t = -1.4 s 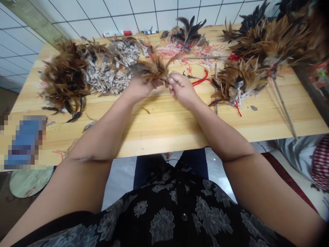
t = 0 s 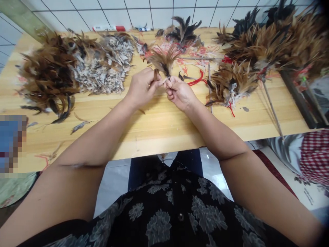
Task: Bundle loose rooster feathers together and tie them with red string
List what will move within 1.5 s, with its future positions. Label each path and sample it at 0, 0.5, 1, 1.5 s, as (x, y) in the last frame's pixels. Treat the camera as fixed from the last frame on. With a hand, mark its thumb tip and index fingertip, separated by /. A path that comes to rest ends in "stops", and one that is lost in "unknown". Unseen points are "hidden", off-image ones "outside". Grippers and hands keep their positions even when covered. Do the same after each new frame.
left hand: (164, 81)/(156, 86) (164, 85)/(159, 85) (164, 85)/(161, 79) (162, 82)/(160, 78)

